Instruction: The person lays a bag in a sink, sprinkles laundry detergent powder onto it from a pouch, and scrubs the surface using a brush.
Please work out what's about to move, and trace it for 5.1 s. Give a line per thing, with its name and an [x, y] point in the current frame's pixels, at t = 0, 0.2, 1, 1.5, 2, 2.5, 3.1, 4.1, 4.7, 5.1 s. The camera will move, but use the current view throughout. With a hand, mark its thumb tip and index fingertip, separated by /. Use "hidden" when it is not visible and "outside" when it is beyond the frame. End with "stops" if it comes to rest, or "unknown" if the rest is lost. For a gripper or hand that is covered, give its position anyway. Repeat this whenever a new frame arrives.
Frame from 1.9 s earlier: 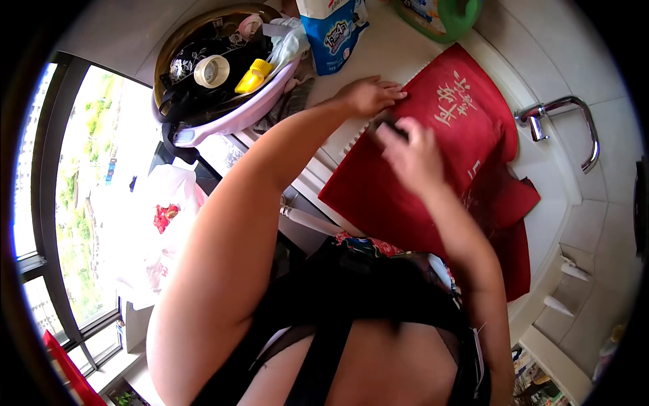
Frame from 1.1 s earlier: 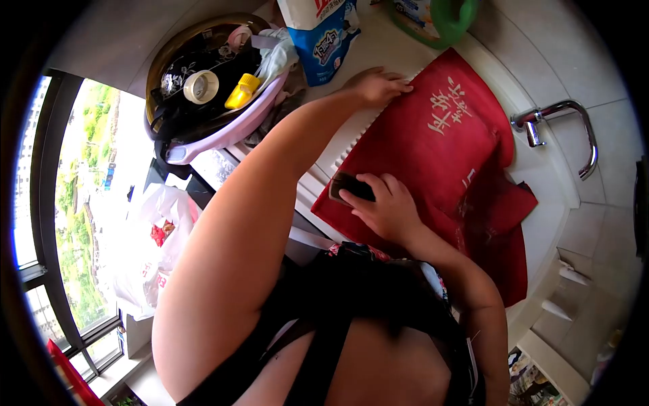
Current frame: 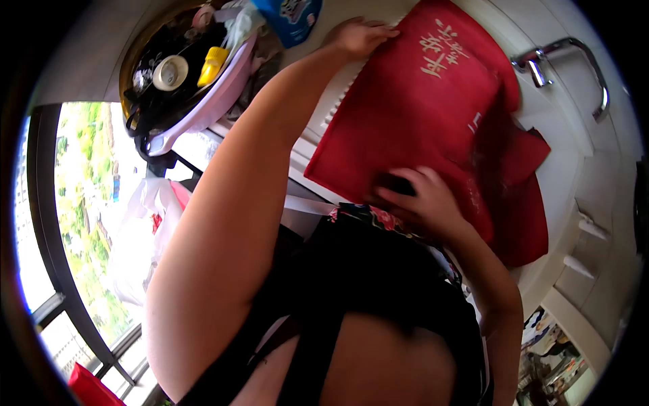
scrub brush with blue bristles: [393, 187] [359, 170] [466, 99] [450, 69] [488, 146] [434, 93] [421, 67] [438, 15] [451, 19] [480, 33]
left hand: [384, 39]/[395, 32] [388, 46]/[395, 33] [394, 53]/[396, 32] [392, 55]/[395, 35] [390, 53]/[395, 34] stops
right hand: [394, 209]/[379, 194] [363, 189]/[346, 176] [464, 116]/[461, 95] [448, 90]/[444, 68] [482, 150]/[497, 139] [429, 114]/[429, 89] [418, 87]/[415, 64] [439, 32]/[432, 14] [450, 34]/[444, 16] [475, 48]/[476, 28]

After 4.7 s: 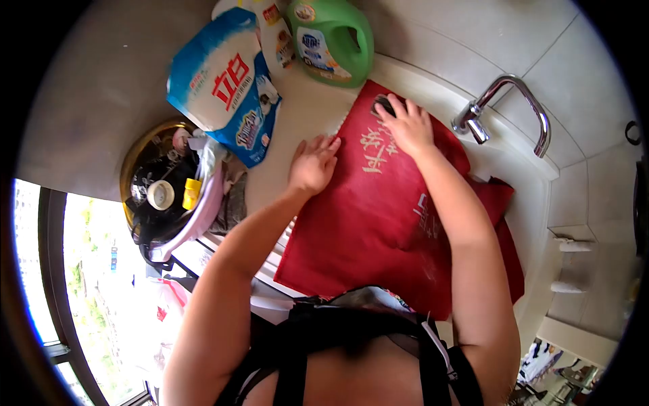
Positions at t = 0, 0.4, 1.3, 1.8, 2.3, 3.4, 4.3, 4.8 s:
scrub brush with blue bristles: [385, 108] [414, 112] [442, 160] [409, 136] [386, 169] [330, 234] [369, 136] [331, 153]
left hand: [332, 158]/[337, 140] [332, 159]/[337, 141] [332, 159]/[337, 140] [332, 156]/[337, 139] [332, 159]/[337, 140] [324, 162]/[324, 142] [307, 238]/[292, 211] [306, 237]/[290, 210]
right hand: [387, 124]/[379, 107] [412, 129]/[409, 109] [444, 163]/[447, 146] [404, 147]/[406, 129] [389, 184]/[382, 164] [336, 251]/[318, 236] [373, 147]/[364, 128] [340, 159]/[336, 138]

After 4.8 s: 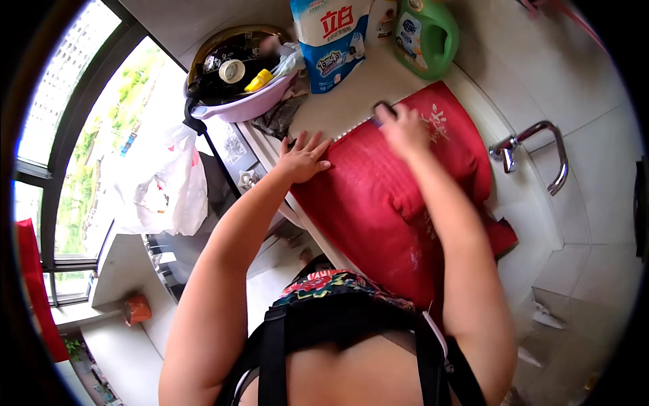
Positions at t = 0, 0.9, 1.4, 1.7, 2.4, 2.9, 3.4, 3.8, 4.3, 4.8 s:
scrub brush with blue bristles: [384, 114] [377, 185] [354, 211] [415, 134] [330, 176] [311, 190] [413, 266] [370, 261] [346, 251] [337, 238]
right hand: [389, 121]/[394, 105] [377, 205]/[372, 182] [357, 229]/[346, 209] [405, 142]/[409, 122] [323, 193]/[314, 172] [297, 207]/[289, 185] [405, 278]/[406, 258] [367, 280]/[361, 261] [344, 270]/[336, 253] [336, 256]/[325, 238]

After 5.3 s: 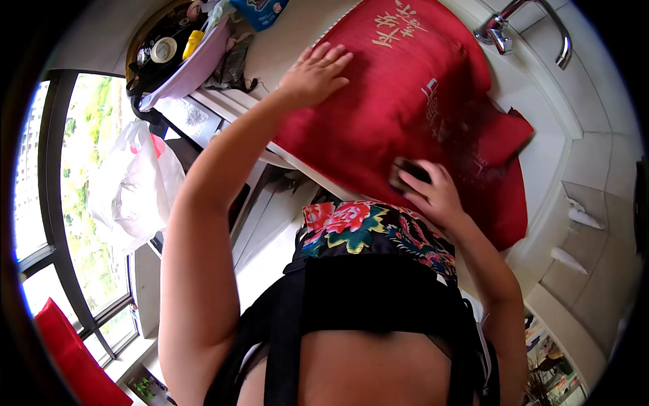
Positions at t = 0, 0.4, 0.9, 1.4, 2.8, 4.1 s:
scrub brush with blue bristles: [410, 175] [431, 72] [455, 72] [450, 116] [377, 71] [409, 43]
left hand: [343, 78]/[347, 52] [357, 80]/[360, 54] [357, 81]/[361, 55] [355, 81]/[361, 56] [353, 81]/[353, 50] [357, 82]/[356, 53]
right hand: [407, 195]/[400, 175] [422, 82]/[428, 63] [446, 79]/[456, 60] [442, 115]/[456, 99] [376, 93]/[373, 66] [406, 58]/[407, 36]

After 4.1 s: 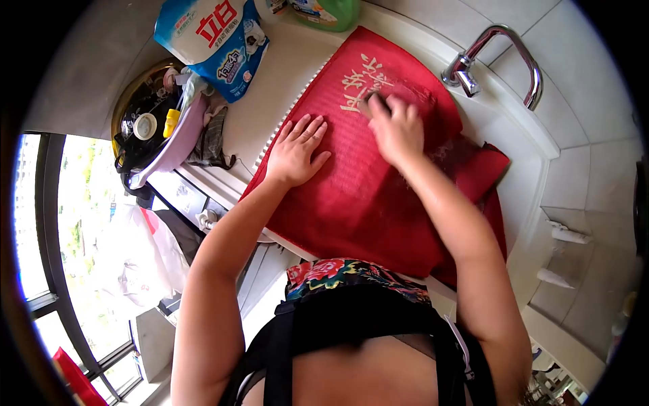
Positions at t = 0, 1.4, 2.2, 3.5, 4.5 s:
scrub brush with blue bristles: [374, 106] [386, 66] [407, 134] [348, 92] [365, 120]
left hand: [327, 154]/[324, 123] [325, 155]/[328, 121] [326, 154]/[329, 122] [341, 118]/[364, 87] [366, 141]/[384, 121]
right hand: [373, 123]/[372, 99] [384, 84]/[380, 67] [403, 146]/[411, 132] [375, 208]/[382, 186] [337, 228]/[326, 205]

